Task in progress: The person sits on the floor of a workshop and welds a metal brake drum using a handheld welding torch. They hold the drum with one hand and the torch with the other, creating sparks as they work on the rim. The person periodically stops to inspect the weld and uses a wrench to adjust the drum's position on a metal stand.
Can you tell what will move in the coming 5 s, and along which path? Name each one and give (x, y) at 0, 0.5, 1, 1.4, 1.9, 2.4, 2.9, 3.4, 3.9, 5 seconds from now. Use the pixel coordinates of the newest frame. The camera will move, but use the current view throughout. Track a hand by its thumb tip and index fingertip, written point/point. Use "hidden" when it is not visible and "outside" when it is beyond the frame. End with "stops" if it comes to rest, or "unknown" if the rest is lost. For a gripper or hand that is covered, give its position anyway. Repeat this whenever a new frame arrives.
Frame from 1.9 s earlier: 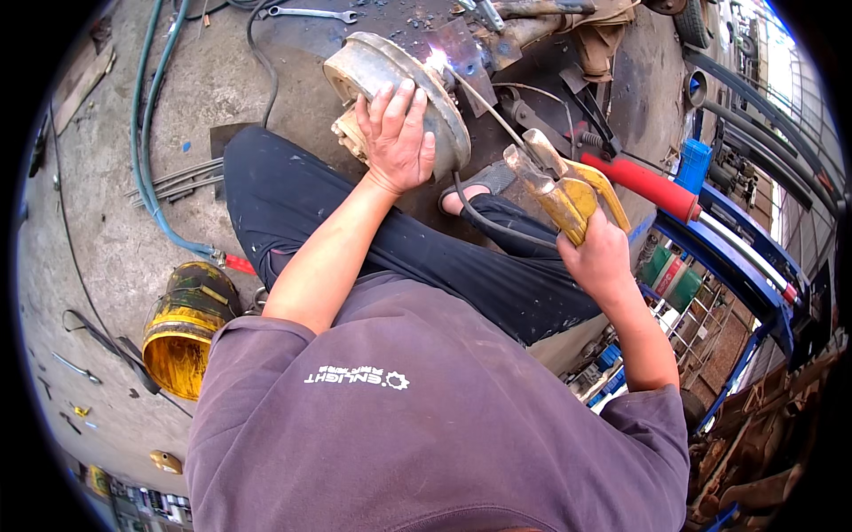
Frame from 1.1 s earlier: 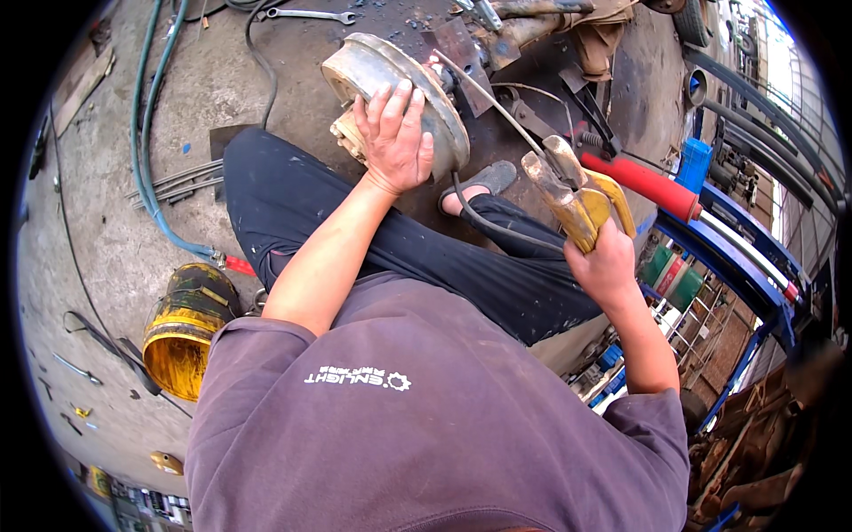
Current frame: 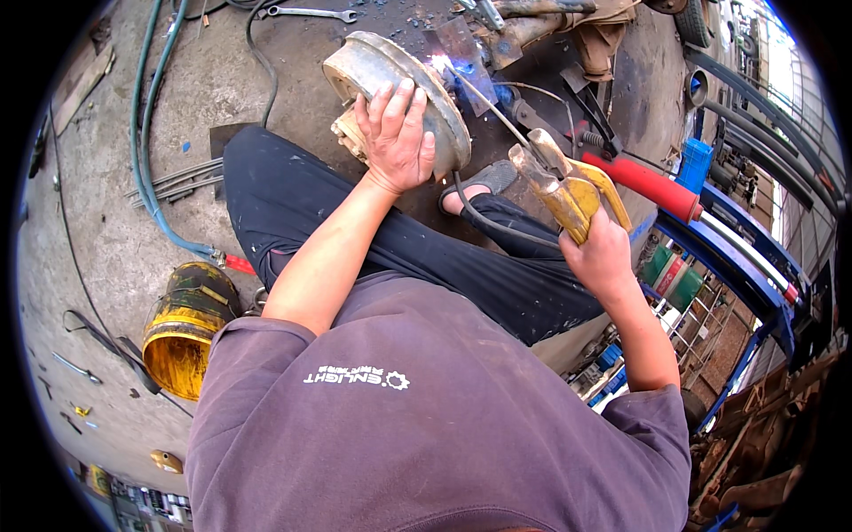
yellow welding electrode holder with rod: (568, 194) (573, 199) (566, 196) (564, 196) (564, 194) (567, 191) (594, 194) (642, 231) (607, 211) (484, 162)
right hand: (567, 231)/(585, 208) (565, 232)/(584, 209) (564, 234)/(582, 208) (564, 231)/(583, 204) (564, 231)/(582, 206) (561, 232)/(575, 212) (583, 221)/(600, 200) (612, 237)/(624, 230) (582, 207)/(598, 192) (439, 151)/(466, 147)

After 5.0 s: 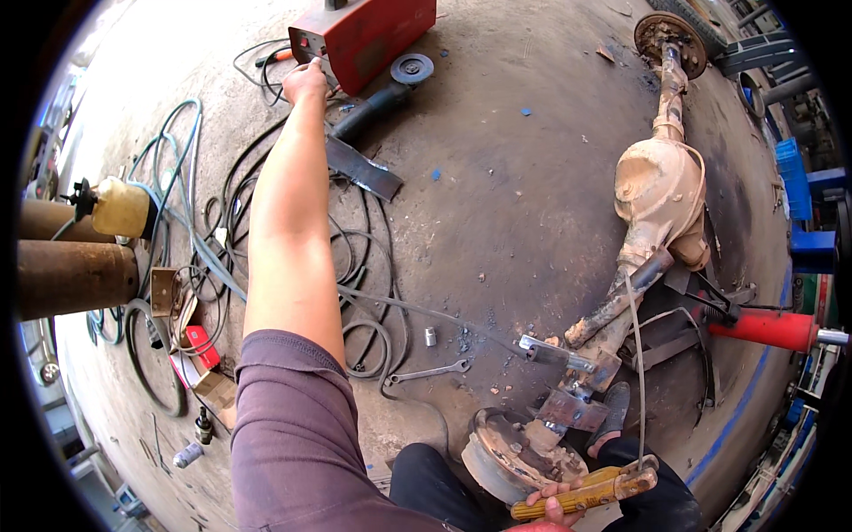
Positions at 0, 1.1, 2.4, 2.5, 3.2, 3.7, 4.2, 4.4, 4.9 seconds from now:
yellow welding electrode holder with rod: (590, 491) (584, 513) (713, 495) (718, 501) (651, 506) (637, 491) (640, 489) (638, 491) (647, 509)
left hand: (317, 60)/(314, 67) (321, 144)/(317, 134) (478, 442)/(467, 428) (480, 441)/(468, 426) (493, 462)/(487, 455) stops
right hand: (554, 498)/(579, 476) (540, 518)/(578, 492) (679, 511)/(693, 500) (692, 518)/(706, 505) (642, 531)/(665, 502) (629, 518)/(656, 490) (630, 515)/(656, 491) (630, 515)/(655, 491) (636, 531)/(657, 506)

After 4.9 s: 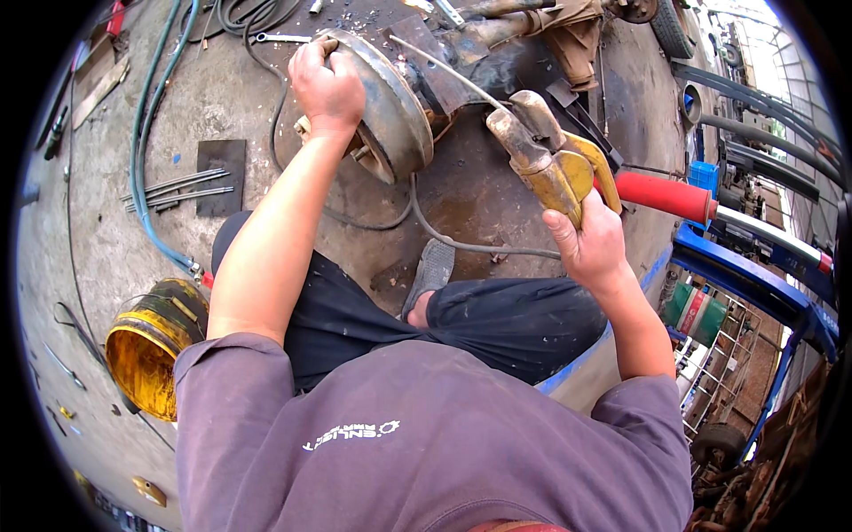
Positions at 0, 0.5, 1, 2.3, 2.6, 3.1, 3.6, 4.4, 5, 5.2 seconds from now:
yellow welding electrode holder with rod: (552, 168) (538, 159) (522, 163) (531, 163) (531, 164) (536, 169) (531, 164) (542, 164) (533, 167) (533, 166)
right hand: (542, 216)/(565, 186) (529, 206)/(557, 188) (514, 208)/(550, 188) (521, 207)/(551, 189) (522, 208)/(551, 190) (525, 211)/(553, 191) (521, 206)/(550, 190) (530, 209)/(555, 186) (522, 208)/(551, 197) (521, 208)/(552, 196)

